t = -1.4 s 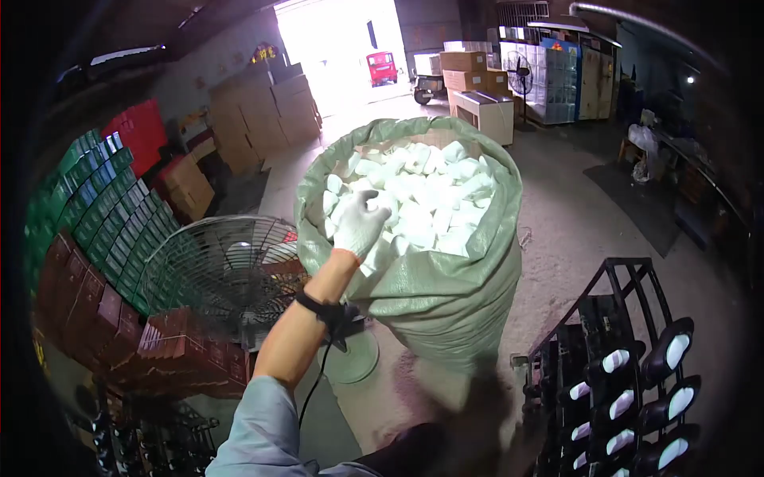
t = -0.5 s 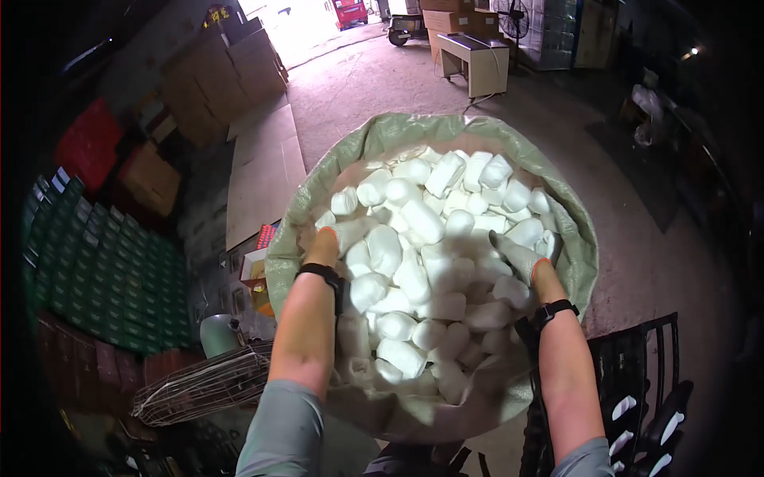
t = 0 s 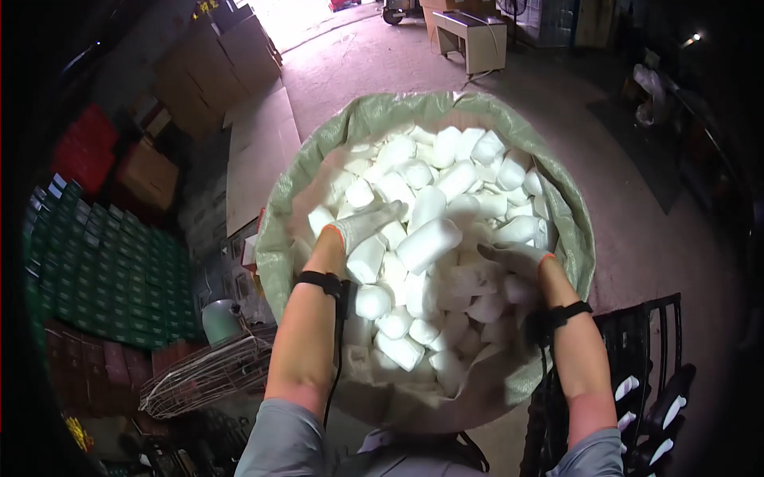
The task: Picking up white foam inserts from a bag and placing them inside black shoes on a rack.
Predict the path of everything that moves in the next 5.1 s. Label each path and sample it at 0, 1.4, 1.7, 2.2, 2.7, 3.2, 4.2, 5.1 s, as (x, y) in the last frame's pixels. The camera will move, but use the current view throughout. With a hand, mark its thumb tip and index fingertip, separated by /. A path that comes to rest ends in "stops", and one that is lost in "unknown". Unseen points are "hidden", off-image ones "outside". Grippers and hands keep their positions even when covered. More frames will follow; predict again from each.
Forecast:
bunch of white foam inserts: (436, 256) (528, 428) (516, 454) hidden hidden hidden hidden hidden
bunch of white foam inserts: hidden hidden hidden (466, 315) (464, 338) (501, 431) (495, 444) (503, 457)
left hand: (396, 218)/(389, 215) (524, 463)/(541, 407) outside (430, 292)/(412, 284) (421, 308)/(415, 302) (474, 365)/(472, 345) (490, 446)/(501, 431) (502, 452)/(509, 457)
right hand: (480, 247)/(492, 249) (590, 435)/(566, 401) (596, 419)/(584, 413) (495, 273)/(512, 259) (482, 299)/(481, 300) (535, 428)/(514, 391) (486, 456)/(506, 442) (500, 459)/(519, 458)

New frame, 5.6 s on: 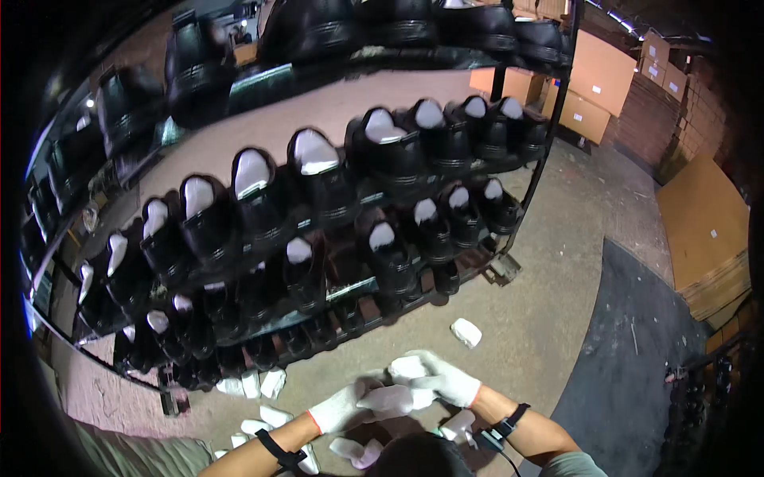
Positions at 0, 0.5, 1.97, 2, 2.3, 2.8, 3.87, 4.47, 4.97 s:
white foam insert: (407, 367) (557, 114) (518, 114) (521, 113) (517, 108) stops
white foam insert: (388, 399) (433, 377) (456, 261) (456, 258) (476, 221) (502, 203) (472, 108) (470, 99) (477, 97)
white foam insert: hidden hidden hidden hidden (487, 297) (480, 273) hidden (438, 302) (495, 170)
left hand: (387, 415)/(388, 381) (407, 384)/(430, 364) (438, 295)/(439, 280) (442, 285)/(441, 271) (474, 257)/(492, 264) (484, 202)/(499, 224) (431, 456)/(430, 453) (438, 311)/(423, 277) (437, 215)/(473, 232)
right hand: (410, 388)/(397, 362) (568, 96)/(576, 98) (524, 118)/(528, 118) (527, 117)/(532, 117) (503, 230)/(479, 174) (497, 240)/(480, 180) (466, 104)/(480, 99) (479, 120)/(476, 106) (495, 180)/(511, 131)

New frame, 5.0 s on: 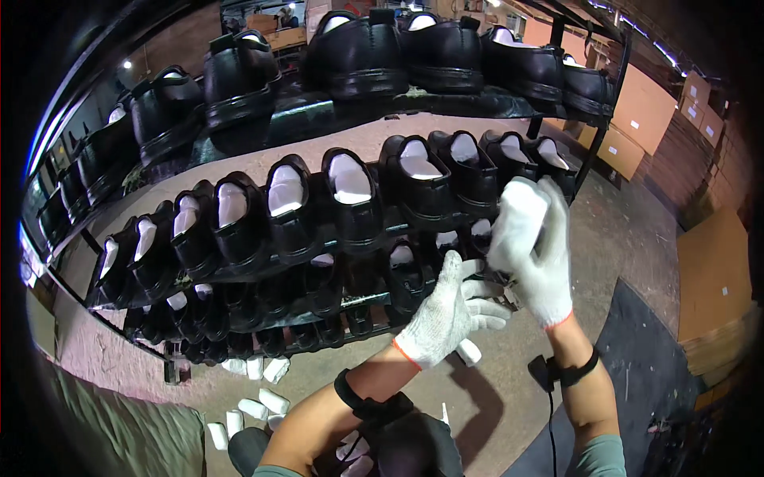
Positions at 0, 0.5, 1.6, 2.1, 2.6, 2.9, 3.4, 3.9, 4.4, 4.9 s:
white foam insert: (517, 224) (472, 144) hidden hidden hidden hidden hidden hidden hidden hidden
white foam insert: (468, 352) (468, 352) (468, 352) (460, 346) (463, 315) (468, 280) (484, 273) (457, 290) stops
white foam insert: (325, 413) (325, 413) (325, 413) (325, 413) (325, 413) (325, 413) (325, 413) (325, 413) (319, 390) (405, 359)
white foam insert: (340, 433) (340, 433) (340, 433) (340, 433) (340, 433) (340, 433) (340, 433) (324, 422) (310, 412) (399, 401)
left hand: (456, 256)/(488, 272) (468, 359)/(472, 357) (398, 465)/(398, 442) (416, 450)/(424, 425) (454, 360)/(444, 332) (404, 444)/(407, 430) (367, 460)/(368, 447) (324, 426)/(313, 408) (324, 413)/(312, 395) (408, 375)/(401, 349)
right hand: (515, 234)/(540, 187) (468, 148)/(478, 142) unknown

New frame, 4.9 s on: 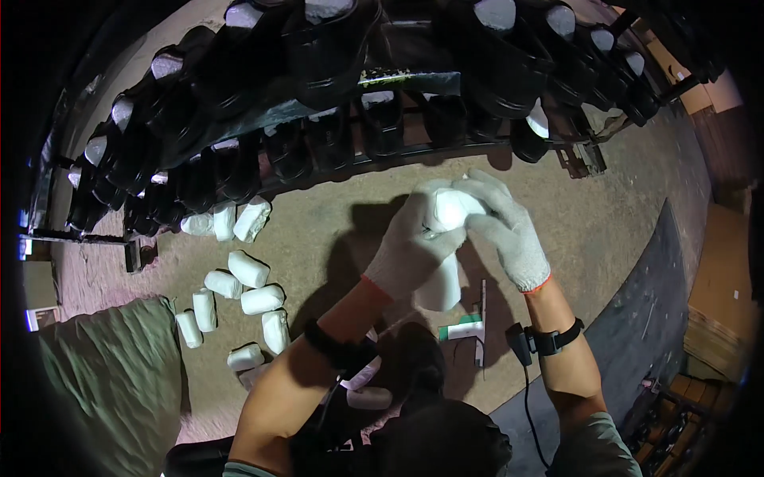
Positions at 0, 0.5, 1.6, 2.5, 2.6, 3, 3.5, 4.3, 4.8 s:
white foam insert: (456, 207) hidden (498, 116) (496, 121) (498, 118) (501, 122) (470, 122) stops
white foam insert: (438, 284) (457, 283) (405, 304) (409, 306) (403, 306) (398, 311) (405, 249) (439, 87) (445, 99)
white foam insert: hidden hidden hidden hidden hidden hidden hidden (350, 342) (365, 346)
left hand: (458, 237)/(449, 189) (480, 234)/(479, 201) (426, 251)/(422, 225) (437, 252)/(434, 230) (424, 253)/(421, 233) (418, 255)/(413, 238) (377, 210)/(384, 211) (390, 378)/(367, 329) (379, 376)/(371, 332)
right hand: (474, 218)/(470, 179) (515, 87)/(527, 83) (486, 100)/(494, 97) (509, 112)/(510, 101) (500, 111)/(503, 98) (501, 111)/(505, 100) (424, 249)/(433, 193) (430, 91)/(440, 75) (439, 109)/(447, 77)

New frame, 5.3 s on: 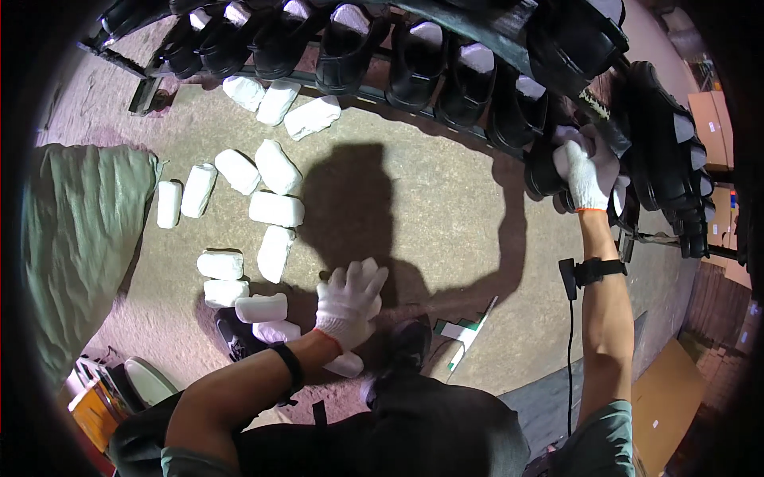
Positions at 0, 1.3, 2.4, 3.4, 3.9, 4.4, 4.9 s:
white foam insert: (364, 280) (449, 238) (453, 203) (523, 119) (531, 110) (525, 115) (525, 118)
white foam insert: (370, 305) (452, 271) (446, 255) (479, 208) (502, 197) (505, 196) (462, 195)
left hand: (368, 320)/(384, 272) (447, 285)/(465, 236) (461, 222)/(420, 162) (495, 227)/(473, 172) (519, 190)/(496, 158) (522, 185)/(499, 158) (480, 207)/(462, 174)
right hand: (569, 140)/(580, 130) (570, 145)/(565, 131) (470, 230)/(485, 191) (532, 114)/(547, 124) (526, 113)/(540, 126) (529, 116)/(535, 113) (528, 105)/(533, 100)

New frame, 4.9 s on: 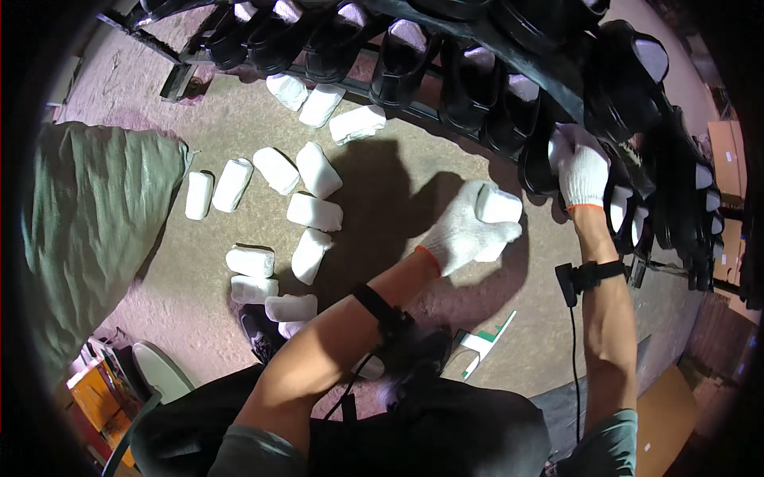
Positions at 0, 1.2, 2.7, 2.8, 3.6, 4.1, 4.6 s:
white foam insert: (498, 218) (526, 104) hidden hidden hidden hidden hidden
white foam insert: (357, 124) (362, 120) (481, 65) (476, 66) (491, 79) hidden hidden
white foam insert: hidden hidden (425, 194) (421, 196) (383, 141) (430, 53) (438, 58)
left hand: (514, 231)/(499, 198) (361, 147)/(349, 115) (428, 190)/(420, 151) (422, 201)/(410, 160) (355, 130)/(334, 129) (401, 105)/(371, 96) (384, 130)/(372, 112)
right hand: (563, 136)/(567, 130) (524, 98)/(533, 92) (475, 90)/(487, 73) (463, 90)/(476, 65) (489, 65)/(500, 59) (447, 54)/(458, 54) (432, 53)/(445, 49)

